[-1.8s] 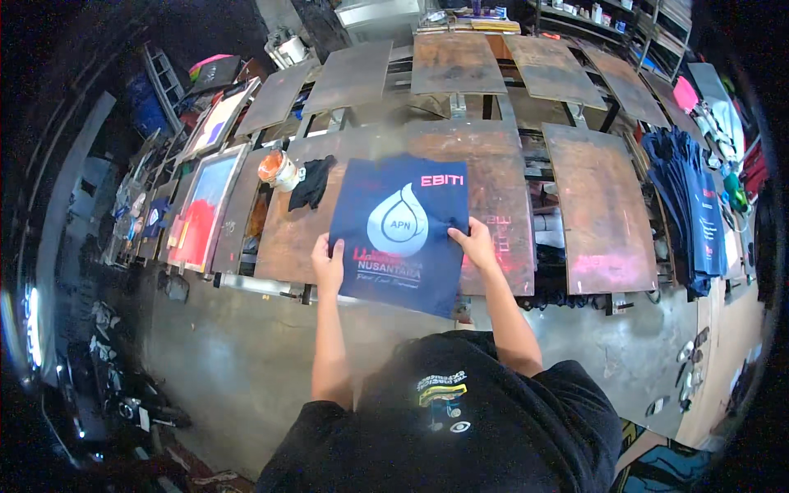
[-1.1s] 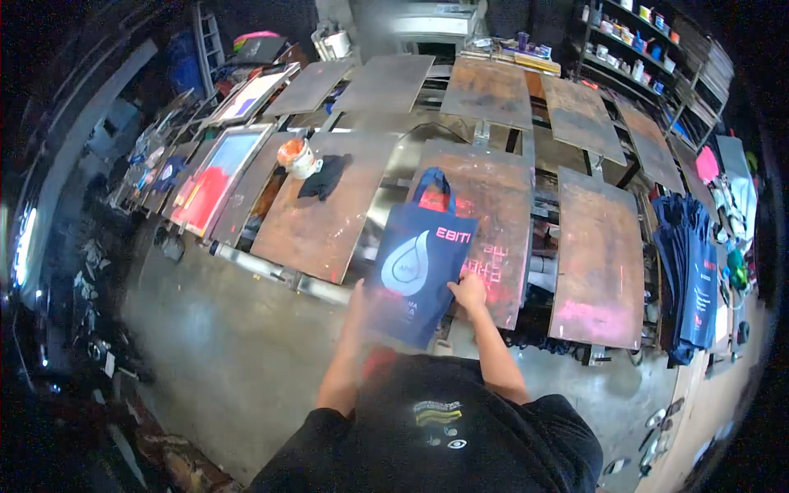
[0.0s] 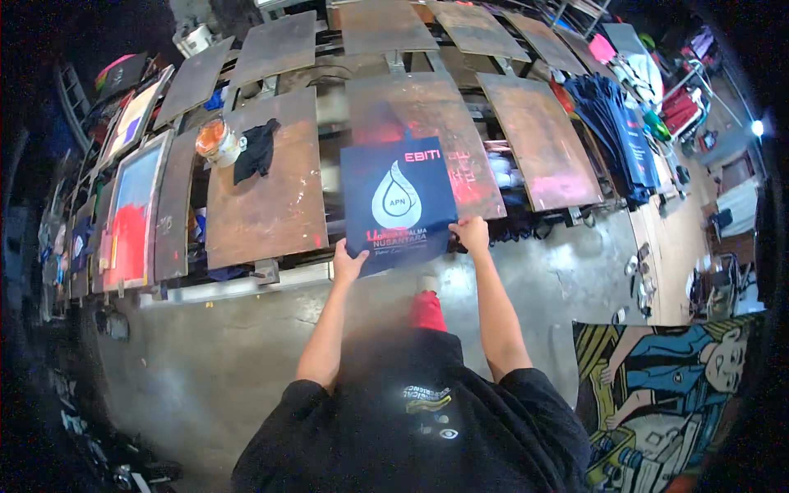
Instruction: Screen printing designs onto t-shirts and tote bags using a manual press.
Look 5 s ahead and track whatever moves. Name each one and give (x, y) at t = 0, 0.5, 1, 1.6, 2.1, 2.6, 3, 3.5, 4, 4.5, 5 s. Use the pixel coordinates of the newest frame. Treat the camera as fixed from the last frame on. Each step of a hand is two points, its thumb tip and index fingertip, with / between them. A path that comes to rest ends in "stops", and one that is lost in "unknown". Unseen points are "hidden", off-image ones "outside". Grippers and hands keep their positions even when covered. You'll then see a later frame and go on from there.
left hand: (367, 253)/(349, 240) (367, 255)/(348, 243) (364, 242)/(348, 235) (409, 221)/(388, 199) (412, 220)/(394, 201) (421, 249)/(412, 237) (425, 248)/(412, 243) (426, 248)/(430, 240) (430, 247)/(429, 237) (437, 241)/(425, 242) (432, 239)/(421, 241)
right hand: (450, 228)/(459, 227) (450, 231)/(460, 234) (454, 216)/(462, 215) (417, 207)/(425, 180) unknown

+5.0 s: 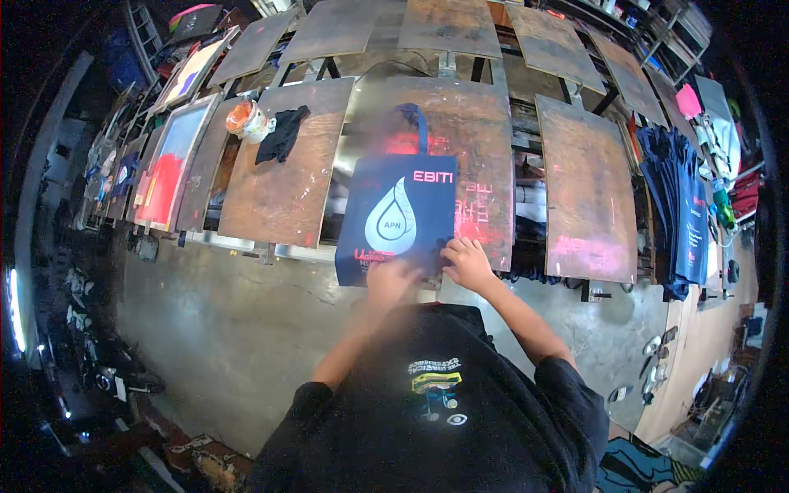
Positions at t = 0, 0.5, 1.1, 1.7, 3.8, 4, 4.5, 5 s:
left hand: (417, 272)/(406, 270) (359, 240)/(341, 226) (368, 241)/(343, 216) (367, 251)/(357, 236) (347, 235)/(337, 219) (352, 249)/(344, 232) (354, 244)/(347, 232) (352, 235)/(348, 242)
right hand: (447, 269)/(443, 256) (443, 252)/(439, 235) (443, 257)/(442, 234) (450, 277)/(442, 269) (448, 254)/(457, 245) (450, 268)/(460, 253) (452, 264)/(462, 254) (449, 257)/(461, 248)

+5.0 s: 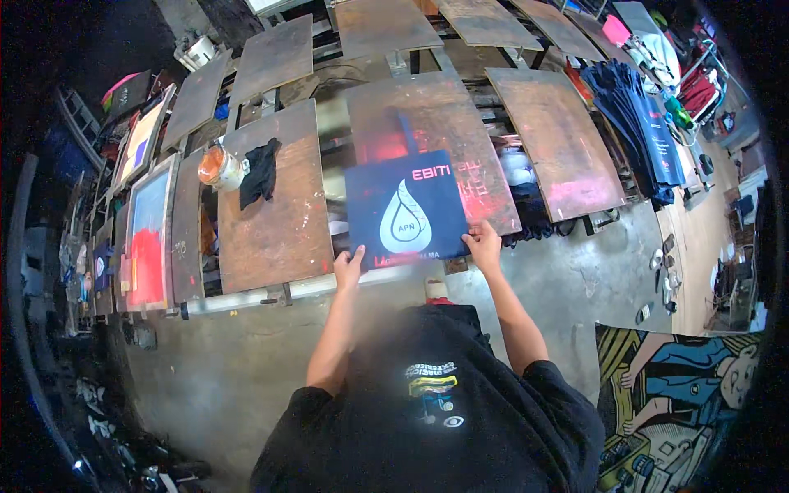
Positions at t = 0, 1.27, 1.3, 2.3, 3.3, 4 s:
navy printed tote bag: (407, 214) (405, 206) (408, 204) (407, 203) (356, 223) (356, 223)
left hand: (361, 249)/(359, 257) (360, 248)/(341, 241) (365, 245)/(345, 236) (388, 267)/(374, 244) (243, 454)/(241, 453) (199, 411)/(199, 408)
right hand: (462, 237)/(470, 225) (458, 233)/(463, 215) (457, 229)/(462, 210) (428, 222)/(427, 196) outside (144, 352)/(146, 352)

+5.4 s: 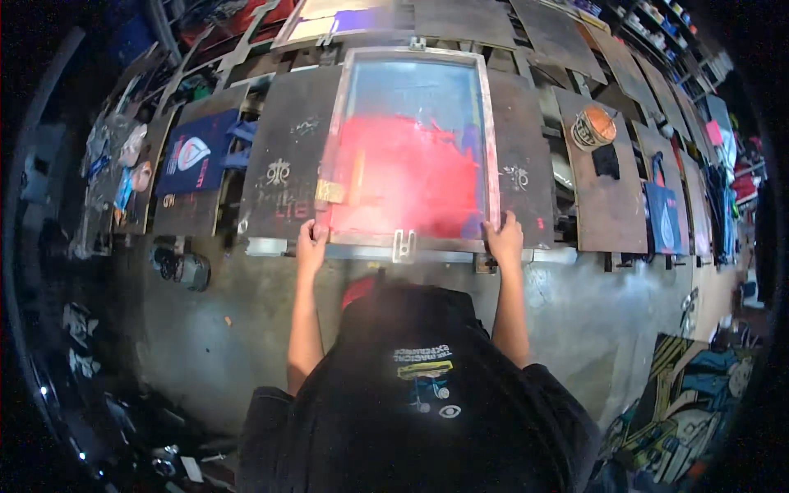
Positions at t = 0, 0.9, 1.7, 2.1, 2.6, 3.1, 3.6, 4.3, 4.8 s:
screen frame with red ink: (411, 150) (406, 155) (417, 159) (478, 196) (521, 232) (554, 274) (596, 279) (656, 273) (672, 236)
left hand: (323, 228)/(314, 221) (278, 193)/(304, 207) (305, 184)/(319, 187) (324, 170)/(341, 179) (413, 147)/(422, 164) (491, 183)/(487, 196) (560, 195)/(556, 209) (621, 198)/(616, 208) (632, 179)/(629, 187)
right hand: (487, 223)/(509, 212) (496, 214)/(490, 219) (470, 237)/(479, 260) (466, 332)/(471, 337) (456, 347)/(459, 350) (493, 356)/(492, 358) (543, 344)/(535, 347) (620, 341)/(612, 344) (674, 305)/(668, 307)

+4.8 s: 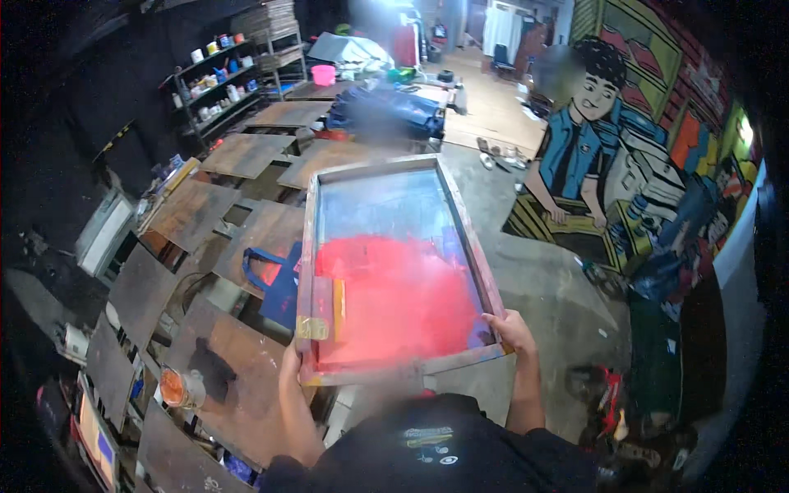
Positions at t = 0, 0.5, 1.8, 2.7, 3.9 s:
screen frame with red ink: (394, 264) (385, 215) (357, 191) (347, 209) (353, 203)
left hand: (299, 331)/(310, 330) (315, 350)/(320, 345) (335, 335)/(339, 329) (342, 336)/(343, 338) (349, 343)/(347, 350)
right hand: (485, 315)/(485, 315) (460, 235)/(465, 240) (402, 189)/(408, 195) (398, 209)/(398, 215) (400, 212)/(398, 208)

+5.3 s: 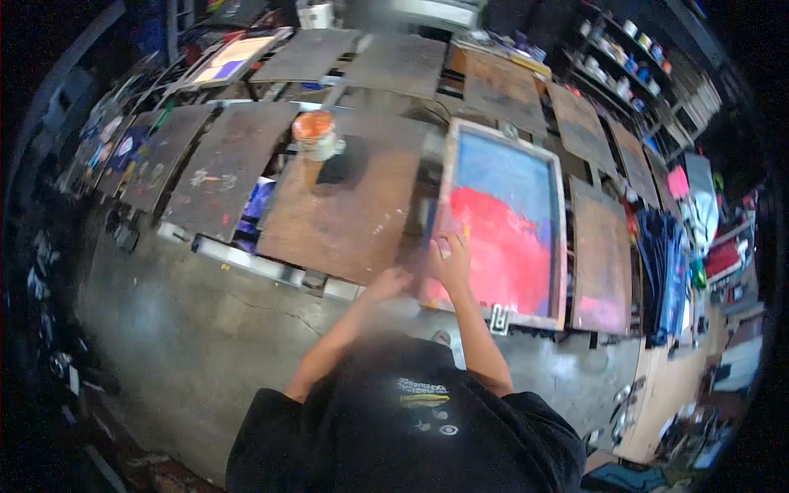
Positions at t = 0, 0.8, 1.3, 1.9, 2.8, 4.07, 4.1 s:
thin ink spatula: hidden hidden (312, 118) (332, 117) (463, 170) (483, 277) (481, 277)
left hand: (408, 278)/(406, 280) (311, 273)/(317, 270) (300, 268)/(306, 264) (309, 263)/(315, 261) (404, 255)/(407, 256) (431, 259)/(418, 243) (432, 259)/(418, 244)
right hand: (432, 243)/(440, 236) (329, 119)/(334, 115) (313, 115)/(312, 112) (350, 96)/(353, 94) (493, 177)/(491, 189) (511, 268)/(510, 277) (510, 269)/(508, 278)

